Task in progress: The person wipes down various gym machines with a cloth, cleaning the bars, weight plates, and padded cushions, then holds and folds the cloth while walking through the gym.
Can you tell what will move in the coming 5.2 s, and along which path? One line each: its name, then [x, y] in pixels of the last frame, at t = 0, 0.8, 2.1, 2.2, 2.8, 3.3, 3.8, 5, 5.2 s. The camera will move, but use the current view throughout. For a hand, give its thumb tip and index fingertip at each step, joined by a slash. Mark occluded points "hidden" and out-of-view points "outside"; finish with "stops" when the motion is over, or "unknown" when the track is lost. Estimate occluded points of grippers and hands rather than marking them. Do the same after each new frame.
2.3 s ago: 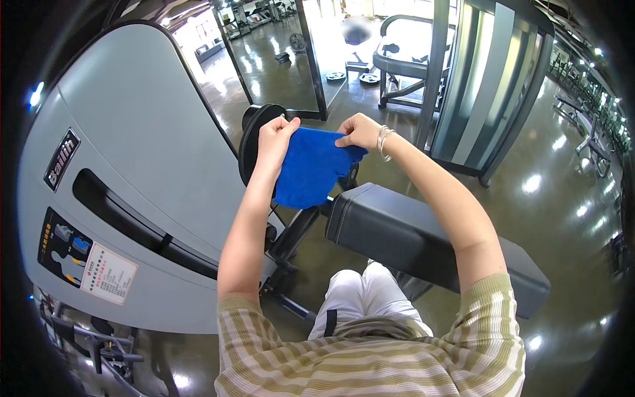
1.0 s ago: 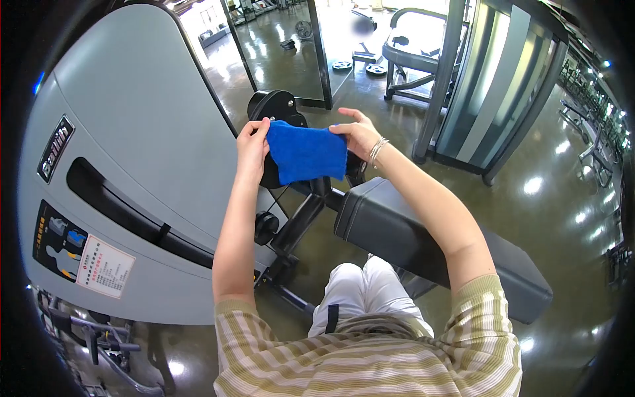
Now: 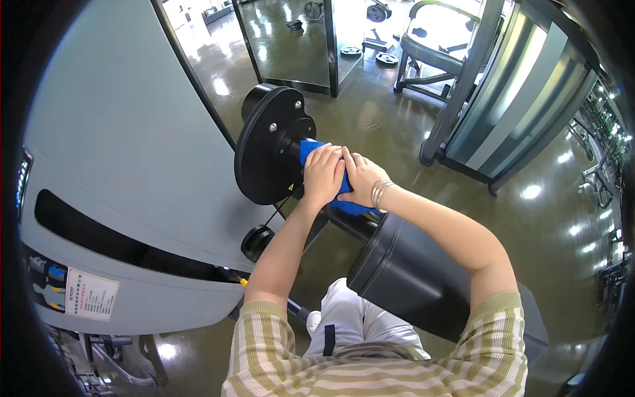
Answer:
blue cleaning cloth: [342, 181] [340, 177] [275, 120] [279, 117] [269, 111] [289, 98] [292, 108] [250, 136] [268, 133]
left hand: [343, 160]/[341, 153] [341, 162]/[341, 152] [250, 105]/[241, 100] [251, 99]/[243, 96] [231, 130]/[230, 130] [230, 125]/[233, 128] [230, 122]/[233, 125] [287, 140]/[268, 118] [283, 126]/[269, 104]
right hand: [338, 194]/[348, 149] [340, 191]/[349, 156] [252, 94]/[254, 89] [250, 93]/[257, 89] [248, 122]/[245, 95] [282, 83]/[280, 92] [290, 84]/[298, 90] [267, 119]/[259, 112] [270, 102]/[261, 96]

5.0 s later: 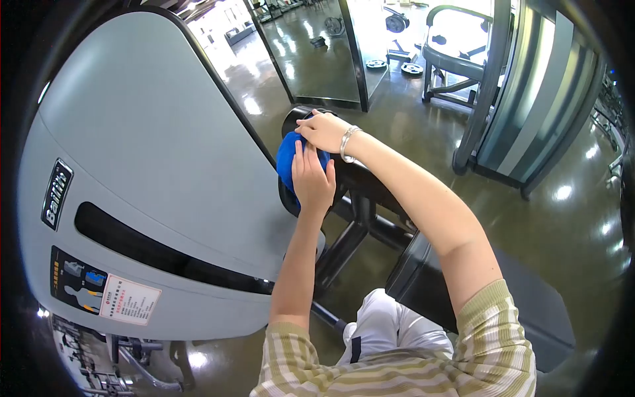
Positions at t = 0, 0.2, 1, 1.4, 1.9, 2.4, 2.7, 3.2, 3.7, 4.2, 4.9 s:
blue cleaning cloth: [292, 158] [308, 154] [299, 185] [320, 154] [333, 159] [318, 202] [298, 201] [307, 164] [299, 184] [298, 182] [288, 129]
left hand: [326, 160]/[308, 140] [322, 148]/[307, 128] [302, 189]/[292, 171] [337, 155]/[337, 137] [339, 152]/[341, 134] [315, 212]/[323, 195] [297, 209]/[298, 195] [299, 146]/[285, 154] [283, 178]/[283, 183] [292, 188]/[300, 188] [301, 122]/[300, 103]
right hand: [306, 141]/[298, 135] [309, 126]/[299, 120] [313, 121]/[308, 114] [316, 118]/[310, 116] [316, 117]/[309, 115] [307, 122]/[311, 115] [306, 123]/[310, 116] [308, 121]/[309, 115] [311, 116]/[309, 114] [312, 116]/[307, 115] [317, 118]/[314, 113]

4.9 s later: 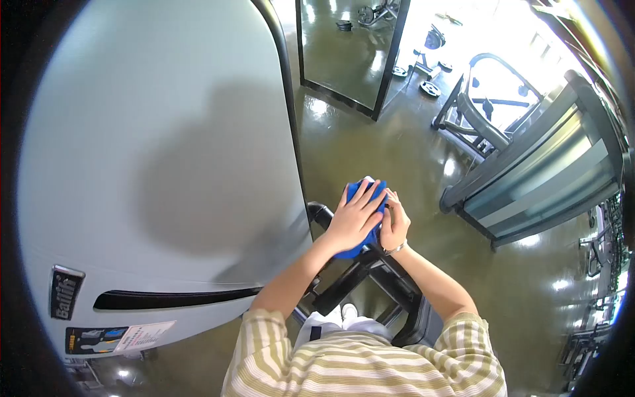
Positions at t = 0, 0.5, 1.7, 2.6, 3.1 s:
left hand: [378, 215]/[380, 190] [348, 196]/[344, 183] unknown
right hand: [389, 208]/[386, 199] [368, 219]/[373, 197] unknown

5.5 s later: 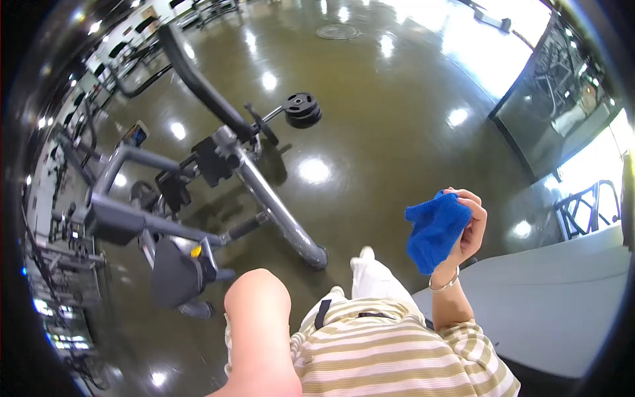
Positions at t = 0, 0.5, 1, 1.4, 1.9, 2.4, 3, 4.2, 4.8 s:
blue cleaning cloth: hidden [413, 66] [338, 46] [319, 15] outside outside outside outside outside

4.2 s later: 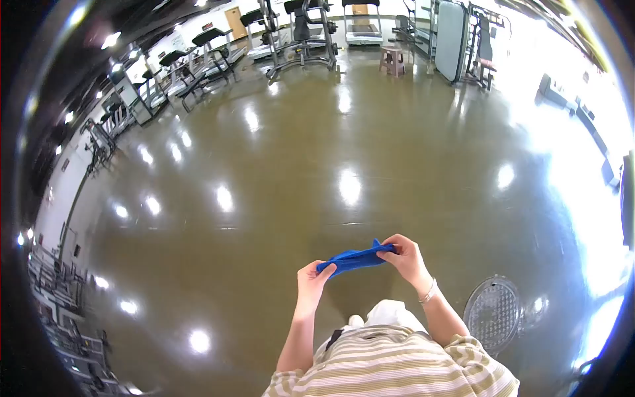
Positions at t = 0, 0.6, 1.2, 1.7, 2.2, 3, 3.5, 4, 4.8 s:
blue cleaning cloth: [356, 259] [335, 126] [269, 86] [262, 82] [231, 76] [230, 71] [220, 63] [227, 52] [232, 45]
left hand: [334, 266]/[334, 268] [320, 131]/[320, 129] [257, 91]/[257, 90] [253, 84]/[252, 86] [226, 80]/[227, 81] [225, 72]/[225, 73] [216, 66]/[217, 67] [224, 53]/[225, 54] [229, 46]/[229, 46]
right hand: [379, 254]/[380, 249] [353, 120]/[352, 118] [278, 82]/[280, 82] [268, 75]/[270, 75] [237, 69]/[237, 70] [233, 67]/[234, 68] [221, 60]/[222, 61] [229, 50]/[230, 51] [233, 43]/[234, 43]

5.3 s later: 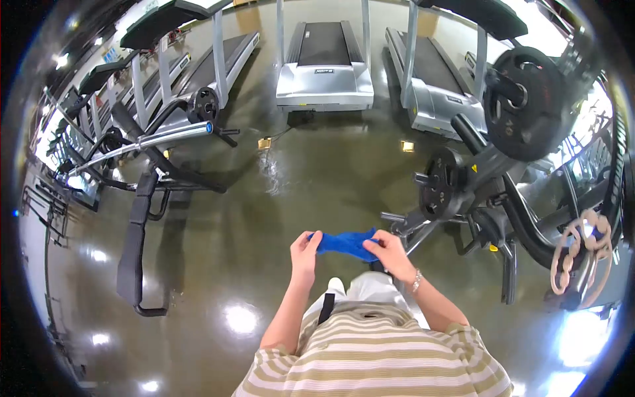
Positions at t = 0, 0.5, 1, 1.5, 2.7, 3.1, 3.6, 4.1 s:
blue cleaning cloth: [345, 244] [317, 105] [262, 83] [234, 51] [233, 21] [242, 11] [252, 2] outside
left hand: [315, 232]/[320, 237] [291, 102]/[295, 104] [243, 84]/[244, 87] [222, 54]/[225, 56] [226, 21]/[227, 22] [236, 10]/[237, 11] [246, 3]/[247, 4] outside
right hand: [363, 243]/[367, 248] [337, 100]/[336, 101] [270, 72]/[272, 76] [242, 45]/[242, 47] [239, 18]/[239, 20] [248, 9]/[248, 10] outside/[257, 1] outside

